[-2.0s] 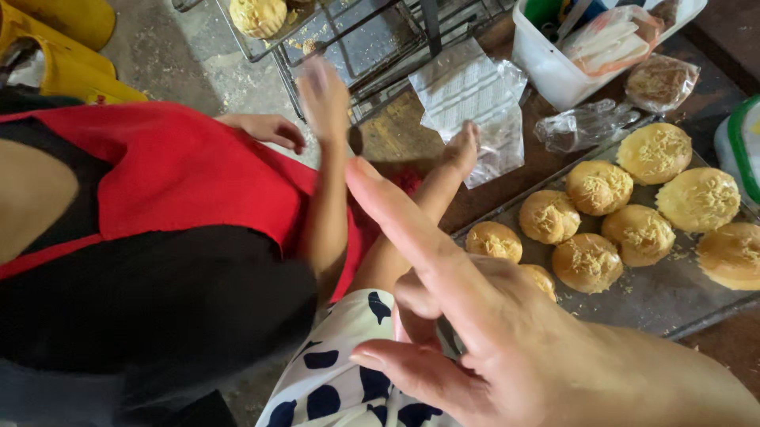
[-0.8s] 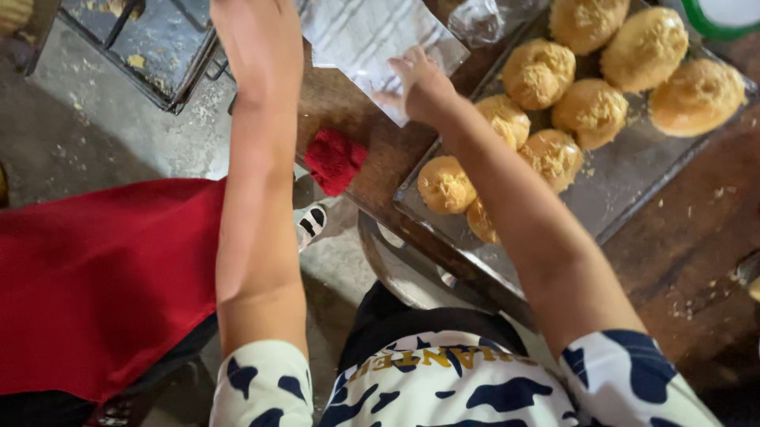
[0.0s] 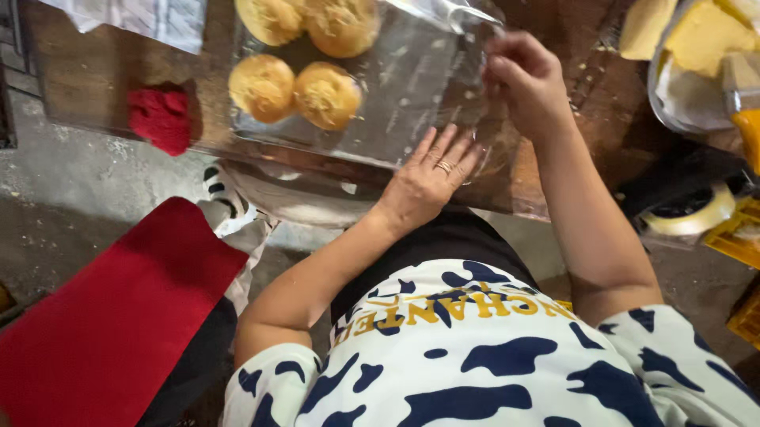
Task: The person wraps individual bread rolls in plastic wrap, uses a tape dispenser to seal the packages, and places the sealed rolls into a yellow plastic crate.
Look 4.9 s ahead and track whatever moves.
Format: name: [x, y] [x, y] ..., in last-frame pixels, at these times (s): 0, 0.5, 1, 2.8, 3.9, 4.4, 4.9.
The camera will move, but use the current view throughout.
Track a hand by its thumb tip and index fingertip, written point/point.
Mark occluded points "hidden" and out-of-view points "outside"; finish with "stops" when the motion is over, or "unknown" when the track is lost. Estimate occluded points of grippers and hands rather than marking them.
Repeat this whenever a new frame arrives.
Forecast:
cheese-topped bread roll: hidden hidden hidden hidden [513, 107] [521, 104] [534, 141]
clear printed plastic wrapper: [439, 83] [456, 115] [464, 110] [457, 122] [453, 131] [457, 127] [484, 108]
left hand: [451, 178]/[472, 147] [456, 191]/[481, 173] [456, 193]/[476, 177] [461, 195]/[467, 188] [439, 193]/[442, 185] [435, 194]/[440, 188] [462, 160]/[467, 152]
right hand: [491, 65]/[490, 53] [481, 81]/[487, 71] [508, 61]/[518, 59] unknown

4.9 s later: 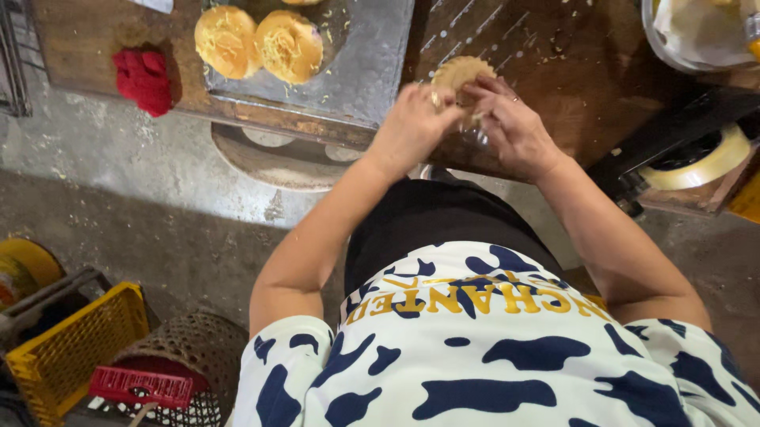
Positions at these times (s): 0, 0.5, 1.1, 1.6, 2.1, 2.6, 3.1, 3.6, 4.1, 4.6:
cheese-topped bread roll: [463, 83] [470, 102] [477, 90] [474, 89] [480, 91] [475, 97] [477, 112] [479, 101] [477, 115] [477, 115]
clear printed plastic wrapper: [469, 71] [477, 88] [477, 65] [466, 61] [462, 49] [461, 83] [477, 112] [484, 100] [487, 114] [485, 113]
left hand: [448, 128]/[452, 119] [473, 97]/[464, 83] [471, 124]/[486, 84] [470, 103]/[484, 66] [470, 98]/[484, 67] [464, 101]/[481, 66] [463, 94]/[486, 61] [454, 146]/[470, 105] [457, 145]/[473, 117] [457, 146]/[474, 120]
right hand: [479, 117]/[476, 108] [495, 91]/[500, 89] [493, 75]/[499, 71] [500, 52]/[511, 39] [489, 36]/[498, 20] [486, 56]/[488, 58] [483, 95]/[492, 88] [485, 142]/[493, 120] [630, 204]/[622, 207] [579, 213]/[574, 214]

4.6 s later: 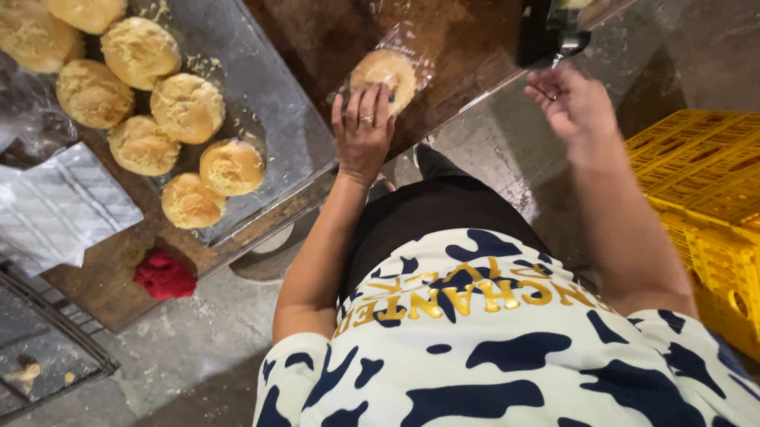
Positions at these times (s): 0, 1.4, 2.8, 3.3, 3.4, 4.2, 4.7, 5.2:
cheese-topped bread roll: [384, 81] [390, 86] [381, 80] [381, 91] [385, 90] [393, 90] [401, 91] [405, 93]
clear printed plastic wrapper: [388, 74] [396, 74] [381, 73] [381, 83] [384, 84] [393, 87] [401, 91] [405, 93]
left hand: [393, 115]/[384, 86] [383, 77]/[371, 71] [381, 109]/[383, 81] [379, 94]/[356, 49] [382, 93]/[365, 54] [394, 118]/[389, 100] [399, 119]/[394, 112] [405, 122]/[403, 116]
right hand: [548, 72]/[545, 76] [411, 99]/[427, 88] [402, 100]/[386, 78] [388, 89]/[391, 51] [390, 90]/[385, 53] [399, 108]/[390, 96] [583, 35]/[613, 10] [591, 61]/[590, 61]

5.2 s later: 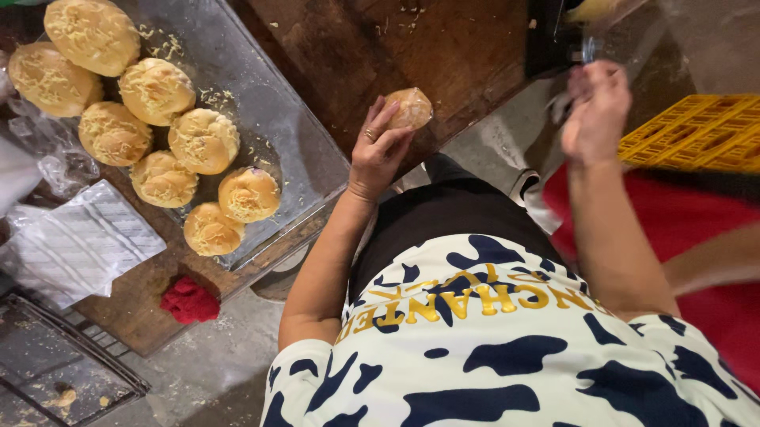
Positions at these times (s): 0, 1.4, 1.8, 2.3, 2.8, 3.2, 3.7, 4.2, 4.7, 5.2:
cheese-topped bread roll: [407, 110] [400, 99] [390, 82] [393, 108] [385, 88] [381, 77] [382, 83] [381, 87] [387, 97] [385, 88]
clear printed plastic wrapper: [407, 110] [401, 103] [390, 82] [393, 110] [385, 88] [380, 70] [380, 75] [379, 83] [387, 90] [385, 88]
left hand: [409, 137]/[407, 132] [393, 112]/[388, 95] [390, 95]/[368, 70] [402, 121]/[378, 70] [393, 117]/[360, 77] [387, 108]/[351, 82] [381, 111]/[374, 80] [378, 105]/[376, 93] [385, 93]/[375, 70] [383, 99]/[376, 86]
right hand: [593, 64]/[592, 64] [410, 107]/[420, 98] [398, 84]/[417, 52] [384, 113]/[371, 71] [407, 106]/[406, 102] [418, 87]/[409, 65] [396, 114]/[382, 73] [396, 96]/[393, 85] [390, 90]/[386, 68] [395, 105]/[383, 83]

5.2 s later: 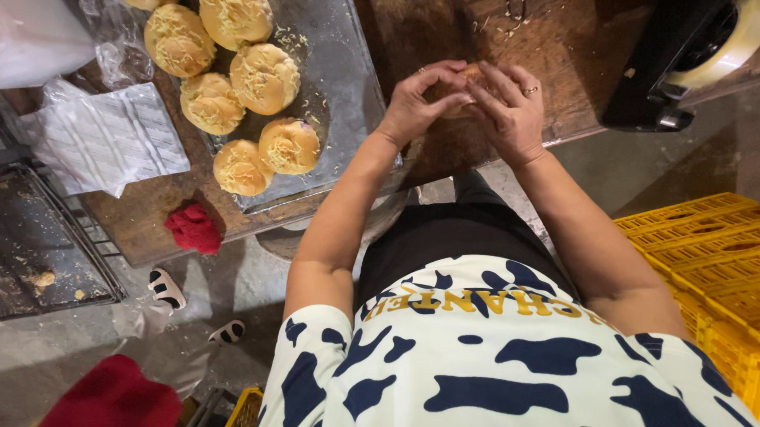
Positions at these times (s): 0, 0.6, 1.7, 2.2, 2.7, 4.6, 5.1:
cheese-topped bread roll: [468, 90] [472, 98] [481, 110] [482, 107] [475, 117] hidden hidden
clear printed plastic wrapper: [468, 90] [472, 98] [482, 117] [481, 114] [475, 117] hidden hidden
left hand: [462, 100]/[460, 85] [463, 119]/[463, 111] [467, 134]/[471, 125] [473, 139]/[471, 120] [459, 128]/[458, 99] [442, 180]/[447, 180] [302, 219]/[295, 212]
right hand: [471, 110]/[470, 84] [659, 102]/[690, 92] [492, 113]/[495, 127] [479, 116]/[505, 124] [477, 109]/[503, 100] unknown

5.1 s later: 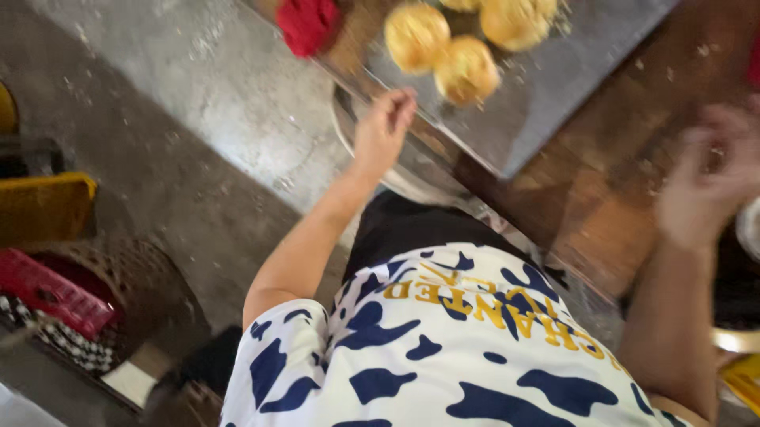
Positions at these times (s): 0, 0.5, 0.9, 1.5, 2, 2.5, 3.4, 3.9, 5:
clear printed plastic wrapper: hidden outside outside outside [553, 103] [557, 168] [572, 168] [577, 166] [577, 171]
cheese-topped bread roll with purple spot: [465, 71] [465, 71] [465, 71] [465, 71] [465, 71] [465, 71] [465, 71] [465, 71] [618, 183]
left hand: [410, 106]/[409, 93] outside outside outside [518, 190]/[562, 176] [525, 209]/[541, 206] [515, 227]/[530, 220] [510, 227]/[520, 218] [507, 235]/[521, 231]
right hand: [692, 139]/[698, 126] [453, 83]/[451, 70] [390, 20]/[390, 8] outside [590, 157]/[591, 156] [564, 198]/[585, 188] [588, 183]/[621, 161] [497, 113]/[489, 105] [560, 207]/[572, 190]

